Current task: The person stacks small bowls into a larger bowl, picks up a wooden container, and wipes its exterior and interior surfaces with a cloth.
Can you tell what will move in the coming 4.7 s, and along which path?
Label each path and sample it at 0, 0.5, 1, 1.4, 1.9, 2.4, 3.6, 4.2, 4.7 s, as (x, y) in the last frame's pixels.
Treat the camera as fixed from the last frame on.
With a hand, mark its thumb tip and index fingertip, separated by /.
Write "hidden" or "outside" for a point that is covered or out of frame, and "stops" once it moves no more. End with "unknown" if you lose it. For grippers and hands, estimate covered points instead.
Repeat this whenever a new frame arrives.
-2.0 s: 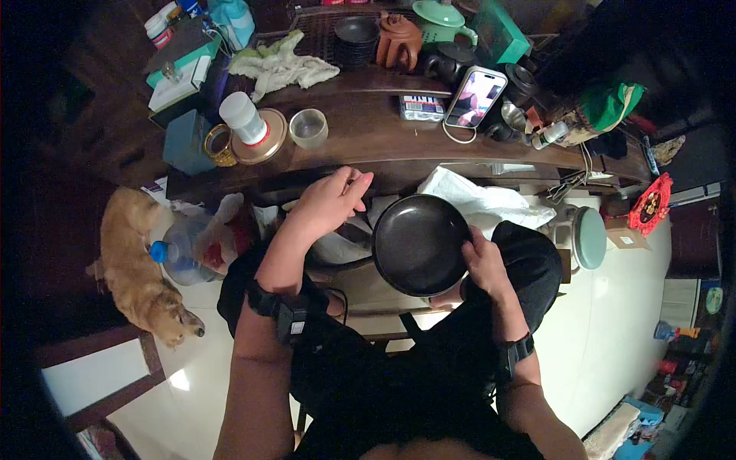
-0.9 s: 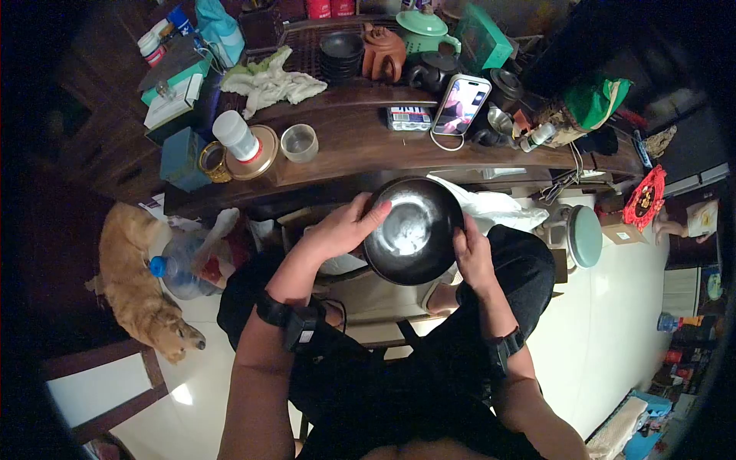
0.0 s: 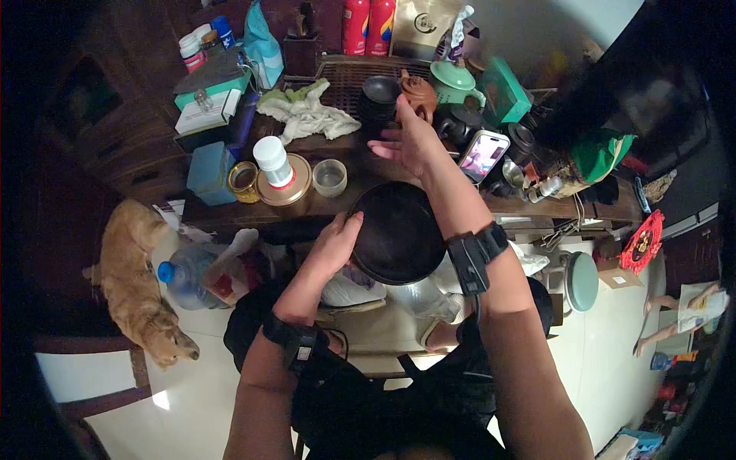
large black bowl: (397, 232) (397, 231) (395, 230) (395, 229) (395, 226) (397, 226) (389, 221) stops
stack of small black bowls: (378, 99) (377, 98) (378, 100) (382, 105) (382, 108) (381, 106) (378, 122) (365, 123) (355, 128)
right hand: (399, 94)/(397, 111) (393, 87)/(372, 101) (383, 101)/(367, 110) (386, 107)/(372, 111) (384, 114)/(377, 117) (383, 107)/(376, 109) (381, 118)/(387, 104) (367, 126)/(368, 99) (360, 128)/(356, 96)

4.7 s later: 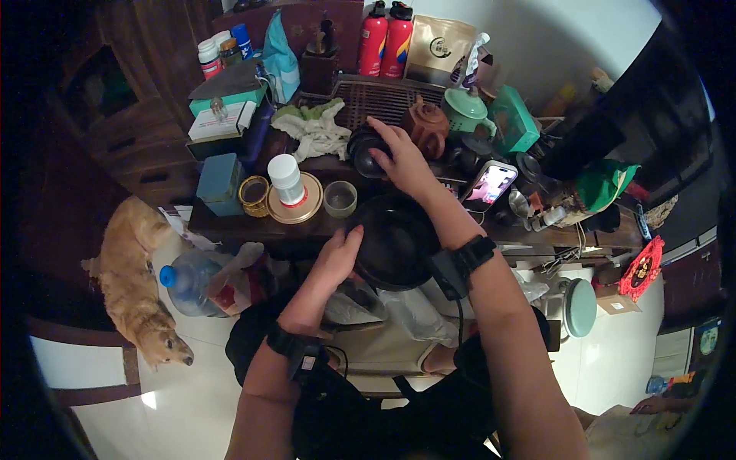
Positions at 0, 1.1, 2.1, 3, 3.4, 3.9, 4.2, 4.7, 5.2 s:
large black bowl: (393, 242) (395, 240) (394, 237) (398, 242) (398, 242) (399, 240) (397, 239) (399, 239) (406, 249)
stack of small black bowls: (369, 152) (378, 141) (374, 139) (365, 145) (362, 142) (366, 131) (367, 128) (372, 133) (410, 235)
left hand: (359, 224)/(352, 231) (360, 223)/(355, 231) (358, 221)/(355, 229) (362, 225)/(351, 231) (364, 224)/(353, 227) (363, 225)/(353, 228) (361, 222)/(353, 227) (361, 225)/(352, 223) (366, 222)/(369, 228)
right hand: (373, 152)/(372, 120) (374, 143)/(372, 119) (373, 139)/(372, 116) (366, 144)/(347, 121) (357, 144)/(339, 127) (359, 132)/(351, 119) (360, 128)/(353, 116) (372, 125)/(362, 114) (404, 232)/(399, 212)

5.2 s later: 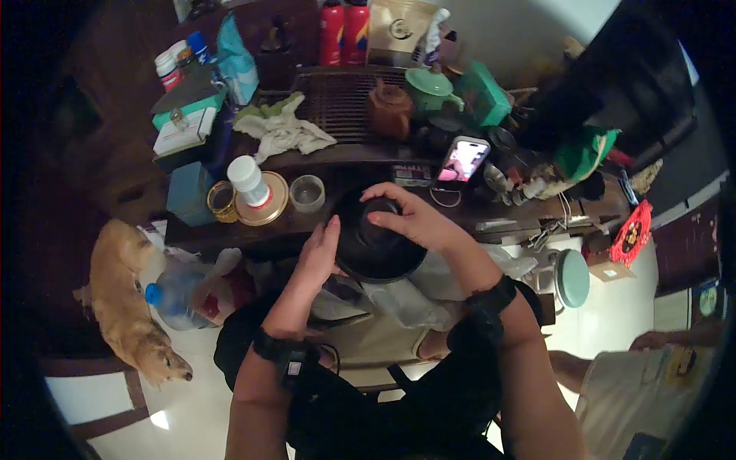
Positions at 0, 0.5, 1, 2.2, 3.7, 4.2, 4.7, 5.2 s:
large black bowl: (379, 238) (397, 255) (399, 254) (405, 257) (402, 252) (399, 246) (401, 248) (396, 243)
stack of small black bowls: (378, 223) (380, 259) (376, 266) (381, 268) (379, 269) (375, 253) (374, 253) (372, 247)
left hand: (333, 214)/(339, 220) (354, 234)/(360, 239) (356, 237)/(360, 234) (352, 236)/(366, 239) (347, 234)/(359, 233) stops
right hand: (372, 221)/(365, 201) (380, 257)/(372, 234) (374, 273)/(372, 228) (397, 274)/(409, 223) (384, 279)/(378, 258) (383, 261)/(396, 234) (378, 265)/(395, 209) (410, 215)/(437, 177)

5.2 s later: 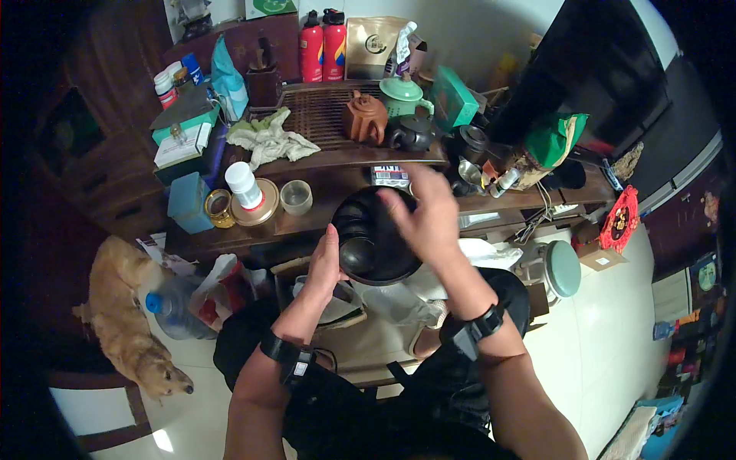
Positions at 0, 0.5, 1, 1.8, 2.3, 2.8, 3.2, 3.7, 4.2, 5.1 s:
large black bowl: (378, 235) (377, 232) (376, 232) (376, 233) (375, 237) (375, 235) (375, 237) (379, 241) (373, 234) (357, 222)
stack of small black bowls: (357, 239) (352, 236) (352, 236) (353, 239) (354, 243) (355, 241) (355, 244) (359, 247) (354, 241) (342, 231)
black teapot: (412, 133) (406, 131) (418, 130) (393, 227) (392, 233) (393, 233) (396, 236) (401, 240) (395, 234) (378, 216)
left hand: (330, 225)/(344, 231) (323, 224)/(339, 229) (326, 224)/(337, 229) (325, 224)/(341, 227) (325, 226)/(338, 231) (323, 223)/(338, 231) (326, 225)/(339, 229) (333, 229)/(344, 236) (328, 223)/(337, 230) (315, 220)/(325, 226)
right hand: (385, 200)/(406, 165) (393, 153)/(428, 114) (407, 151)/(434, 112) (404, 257)/(396, 197) (407, 260)/(391, 207) (402, 263)/(388, 205) (401, 242)/(404, 203) (413, 229)/(409, 210) (406, 219)/(402, 206) (388, 197)/(387, 190)

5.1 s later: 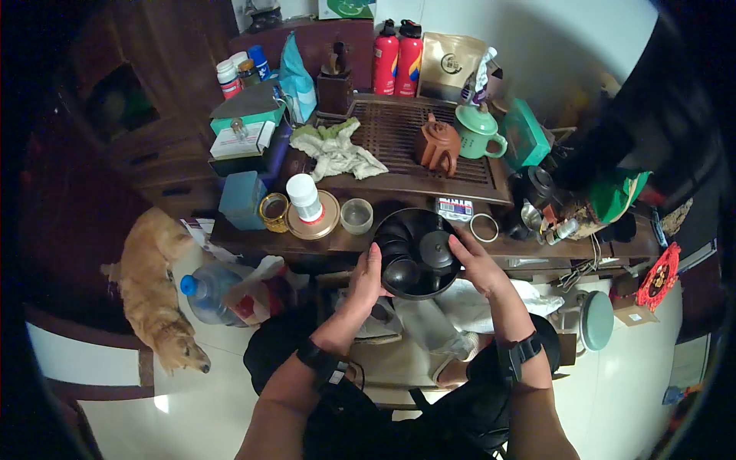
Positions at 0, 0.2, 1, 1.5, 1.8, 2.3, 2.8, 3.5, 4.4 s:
large black bowl: (415, 253) (413, 249) (436, 329) (432, 330) (423, 324) (362, 309) (365, 308) (370, 311) (361, 309)
stack of small black bowls: (398, 260) (396, 255) (420, 331) (416, 333) (407, 324) (350, 308) hidden hidden hidden
black teapot: (437, 251) (433, 245) (455, 336) (450, 339) (439, 331) (377, 316) (378, 315) (381, 315) hidden
left hand: (373, 244)/(380, 249) (369, 242)/(378, 249) (407, 314)/(409, 312) (398, 303)/(421, 312) (360, 276)/(356, 288) (336, 263)/(337, 266) (363, 268)/(362, 265) (360, 255)/(367, 250) (374, 247)/(384, 244)
right hand: (451, 236)/(449, 226) (447, 231)/(449, 222) (479, 325)/(468, 317) (472, 332)/(471, 322) (460, 325)/(459, 320) (390, 309)/(390, 300) (390, 298)/(381, 299) (396, 313)/(393, 316) (332, 147)/(344, 125)

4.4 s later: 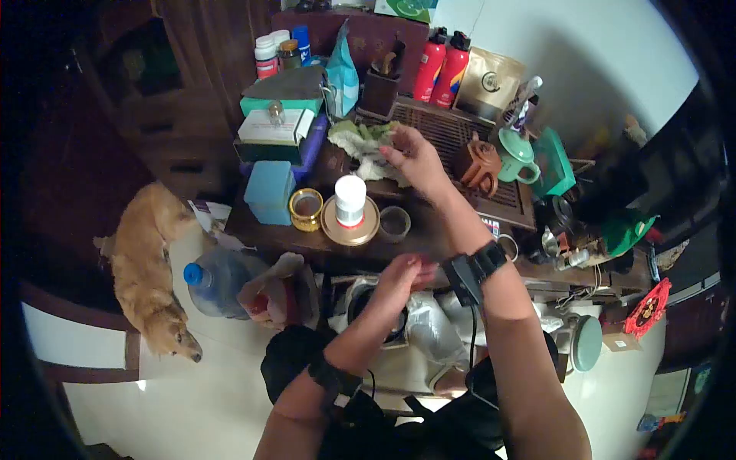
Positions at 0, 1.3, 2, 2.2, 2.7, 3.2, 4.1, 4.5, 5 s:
square wooden utensil holder: (379, 91) (431, 128) stops
bunch of wooden tea utensils: (390, 58) (450, 95) (461, 96) (463, 86) (471, 81) (484, 253) (489, 332) (523, 323) (454, 236)
dark wooden funnel ring: hidden (439, 105) (441, 106) (445, 98) (466, 78) (469, 238) (460, 325) (464, 320) (452, 305)
left hand: (417, 261)/(424, 258) (418, 257)/(426, 255) (417, 257)/(425, 255) (417, 256)/(425, 255) (416, 257)/(423, 253) (412, 252)/(463, 265) (457, 311)/(465, 315) (460, 345)/(474, 295) (451, 329)/(457, 283)
right hand: (382, 151)/(395, 129) (430, 134)/(439, 102) (434, 105)/(444, 94) (447, 85)/(447, 85) (471, 66)/(467, 64) (499, 216)/(474, 203) (504, 292)/(480, 292) (542, 274)/(529, 281) (429, 242)/(445, 236)

